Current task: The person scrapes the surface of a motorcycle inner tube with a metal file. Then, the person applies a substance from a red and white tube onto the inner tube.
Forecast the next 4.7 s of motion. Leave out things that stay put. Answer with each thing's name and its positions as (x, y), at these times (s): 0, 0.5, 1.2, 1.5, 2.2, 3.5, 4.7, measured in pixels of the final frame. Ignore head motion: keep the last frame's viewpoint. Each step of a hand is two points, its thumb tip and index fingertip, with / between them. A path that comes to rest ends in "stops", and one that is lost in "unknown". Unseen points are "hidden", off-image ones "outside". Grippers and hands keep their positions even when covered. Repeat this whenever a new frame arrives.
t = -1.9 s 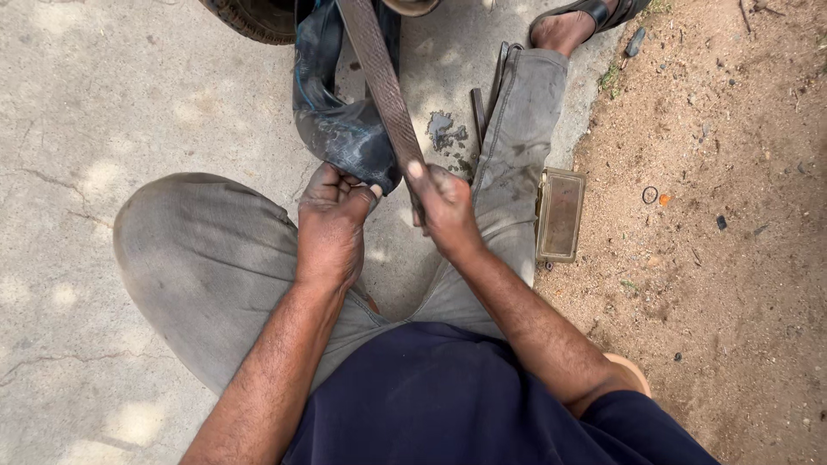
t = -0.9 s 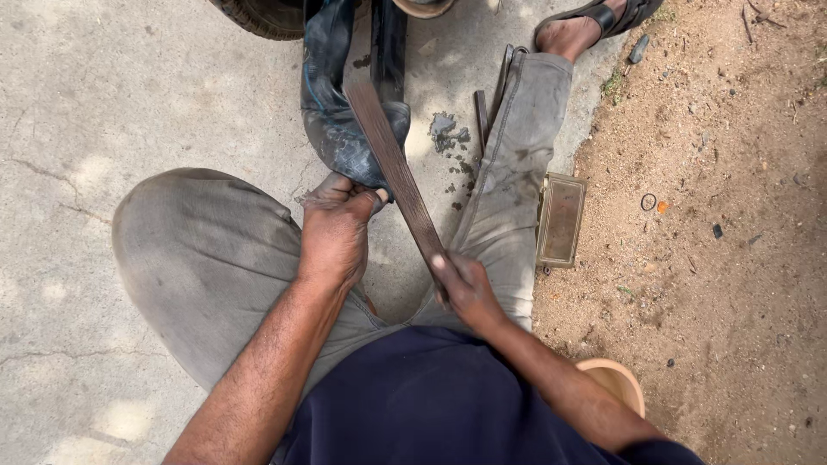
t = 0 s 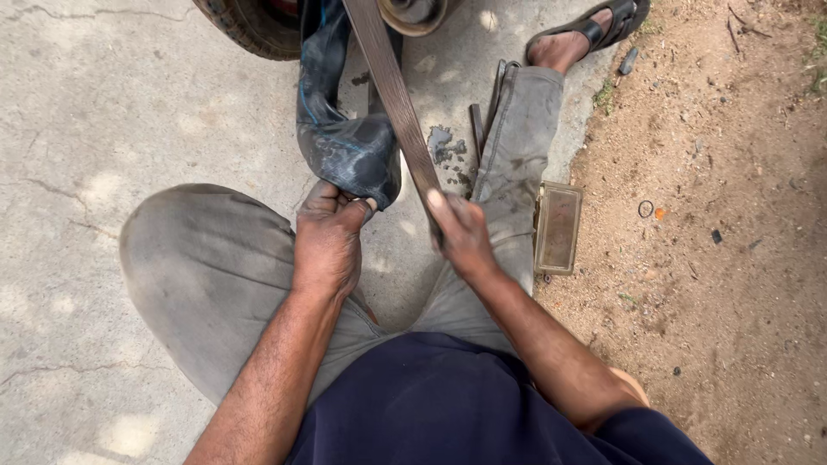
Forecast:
flat metal file: (395, 101) (356, 103) (385, 100) (421, 222) (392, 179) (370, 128) (371, 138)
right hand: (421, 207)/(421, 197) (400, 188)/(398, 215) (418, 179)/(415, 208) (450, 276)/(447, 296) (426, 255)/(426, 280) (412, 223)/(415, 255) (416, 227)/(416, 253)

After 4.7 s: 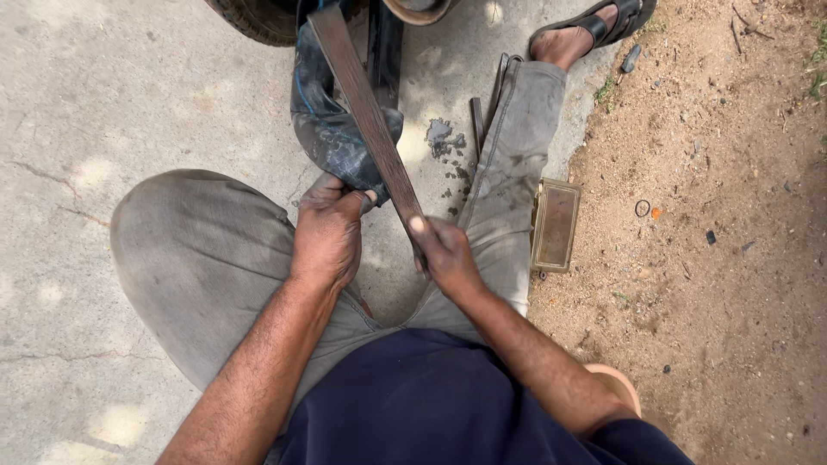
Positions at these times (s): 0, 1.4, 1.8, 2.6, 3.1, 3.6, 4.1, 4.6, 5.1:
flat metal file: (371, 129) (414, 203) (378, 90) (409, 203) (389, 107) (373, 87) (353, 102) (390, 183) (413, 221)
left hand: (374, 191)/(376, 164) (364, 184)/(359, 154) (368, 191)/(369, 161) (362, 186)/(357, 151) (363, 187)/(359, 150) (365, 191)/(365, 157) stops
right hand: (415, 221)/(414, 247) (455, 260)/(459, 287) (415, 175)/(412, 205) (451, 259)/(450, 281) (435, 201)/(429, 221) (408, 166)/(409, 198) (402, 197)/(398, 218) (426, 254)/(429, 284) (447, 273)/(449, 296)

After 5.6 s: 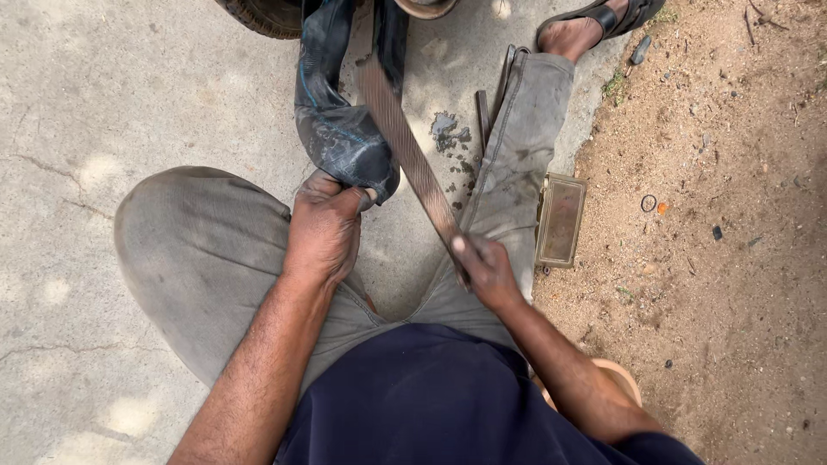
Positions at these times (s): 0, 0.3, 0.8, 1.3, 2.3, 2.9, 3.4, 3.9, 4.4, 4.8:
flat metal file: (412, 161) (376, 116) (417, 203) (427, 199) (401, 86) (389, 87) (383, 104) (399, 181) (426, 218) (404, 87)
left hand: (373, 187)/(375, 160) (382, 186)/(386, 164) (379, 185)/(384, 160) (381, 190)/(372, 148) (386, 190)/(388, 166) (383, 186)/(384, 164) (388, 188)/(388, 171) (380, 181)/(380, 165) (378, 182)/(373, 166) (387, 183)/(382, 167)
right hand: (454, 237)/(455, 261) (415, 207)/(414, 233) (449, 267)/(445, 290) (463, 261)/(458, 282) (427, 164)/(419, 190) (419, 170)/(416, 199) (418, 197)/(412, 223) (433, 255)/(433, 282) (458, 273)/(457, 297) (434, 180)/(428, 205)

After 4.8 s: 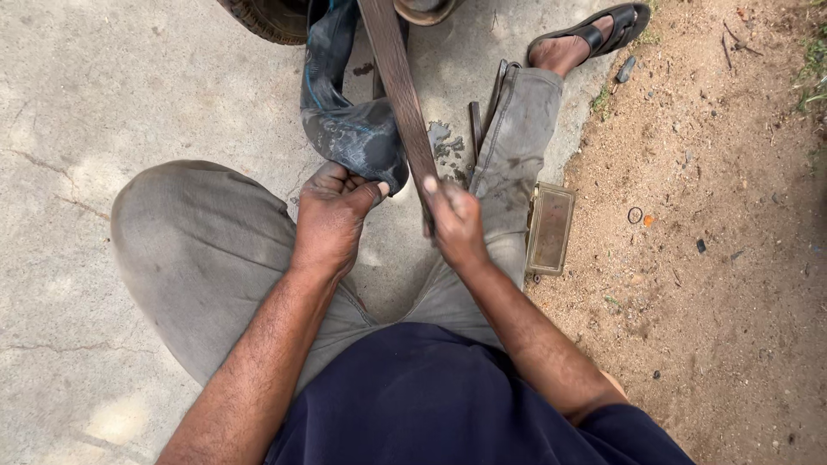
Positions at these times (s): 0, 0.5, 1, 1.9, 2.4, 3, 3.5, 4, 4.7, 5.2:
flat metal file: (401, 93) (373, 99) (373, 141) (400, 109) (395, 92) (385, 88) (373, 117) (447, 177) (394, 195) (376, 183)
black rubber inner tube: (353, 133) (340, 134) (333, 135) (346, 135) (346, 139) (343, 136) (337, 138) (338, 133) (342, 141) (339, 145)
left hand: (383, 184)/(378, 169) (381, 182)/(377, 168) (375, 178)/(378, 171) (376, 185)/(374, 169) (374, 190)/(375, 178) (372, 185)/(371, 163) (371, 190)/(375, 167) (301, 147)/(328, 148) (307, 164)/(333, 163) (310, 157)/(334, 149)
right hand: (428, 183)/(422, 208) (404, 179)/(403, 208) (414, 233)/(413, 258) (441, 209)/(436, 227) (419, 173)/(408, 200) (408, 168)/(407, 200) (408, 208)/(411, 239) (430, 224)/(437, 246) (377, 228)/(399, 234) (380, 127)/(372, 138)

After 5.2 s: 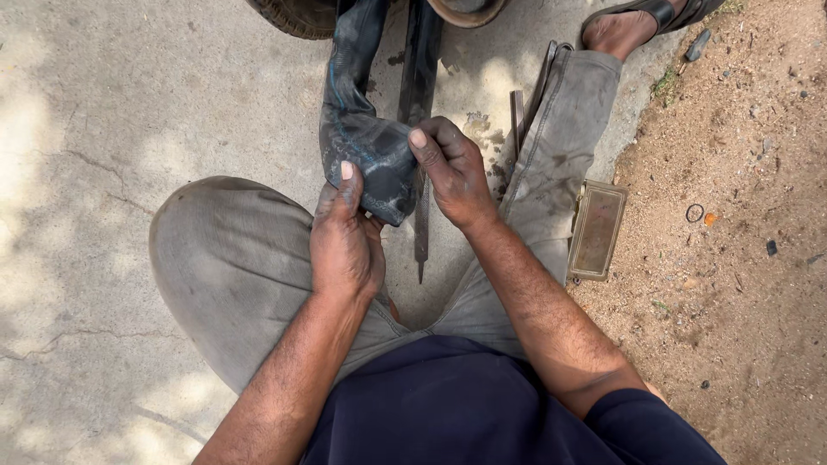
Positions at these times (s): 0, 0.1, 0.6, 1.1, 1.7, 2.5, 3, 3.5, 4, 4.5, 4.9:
black rubber inner tube: (372, 152) (373, 154) (383, 156) (383, 160) (384, 157) (400, 162) (418, 164) (420, 164) (417, 160) (415, 147) (406, 145)
translucent brown plastic box with hinged lid: (596, 230) (596, 230) (596, 230) (596, 230) (596, 230) (604, 226) (633, 236) stops
red and white glue tube: hidden hidden hidden hidden hidden hidden (603, 233) (601, 211) (624, 247) (741, 187) (452, 230)
small black tube cap: hidden hidden hidden hidden hidden hidden hidden hidden hidden (665, 223) (599, 218)
left hand: (342, 168)/(367, 156) (340, 167)/(365, 153) (350, 167)/(381, 150) (351, 168)/(383, 153) (349, 181)/(380, 166) (350, 166)/(377, 158) (366, 167)/(393, 147) (384, 174)/(398, 162) (377, 178)/(392, 176) (388, 173)/(402, 195) (426, 204)/(426, 175)
right hand: (416, 133)/(407, 142) (418, 141)/(414, 151) (436, 151)/(431, 161) (440, 153)/(435, 163) (518, 182)/(553, 155) (559, 248)/(623, 228) (657, 247)/(657, 241) (593, 222)/(604, 188) (598, 238)/(620, 235) (677, 187)/(685, 176) (480, 257)/(478, 207)

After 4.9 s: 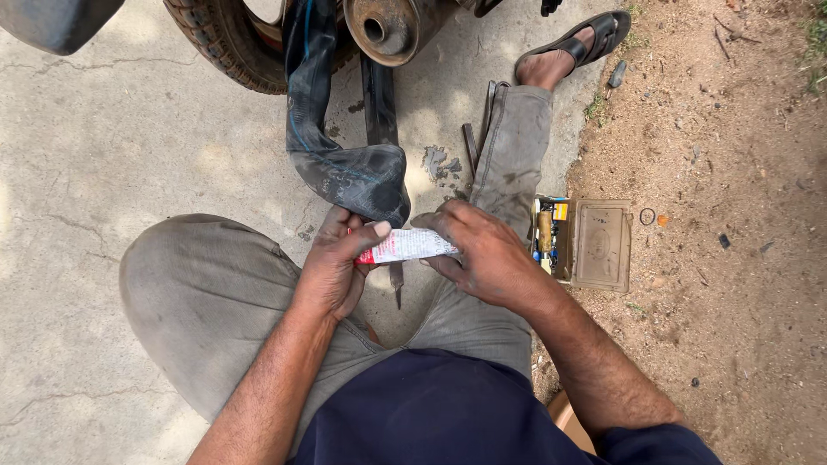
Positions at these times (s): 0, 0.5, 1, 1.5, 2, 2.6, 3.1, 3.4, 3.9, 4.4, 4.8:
red and white glue tube: (404, 245) (405, 236) (395, 230) (395, 230) (403, 238) (448, 230) (449, 148) (442, 144) (437, 147) (437, 156) (433, 152)
small black tube cap: (535, 221) (459, 223) (450, 225) (437, 227) (482, 197) hidden hidden hidden hidden hidden hidden
left hand: (376, 223)/(376, 200) (377, 229)/(370, 190) (369, 212)/(371, 195) (368, 213)/(369, 191) (376, 217)/(373, 194) (339, 188)/(362, 201) (322, 182)/(357, 183) (328, 180)/(364, 181) (331, 183)/(369, 184) stops
right hand: (434, 268)/(425, 223) (468, 214)/(476, 236) (437, 237)/(441, 221) (439, 239)/(442, 219) (494, 199)/(477, 186) (453, 238)/(431, 238) (442, 146)/(432, 164) (428, 146)/(421, 156) (422, 149)/(418, 154) (421, 160)/(418, 159) (418, 155)/(412, 155)

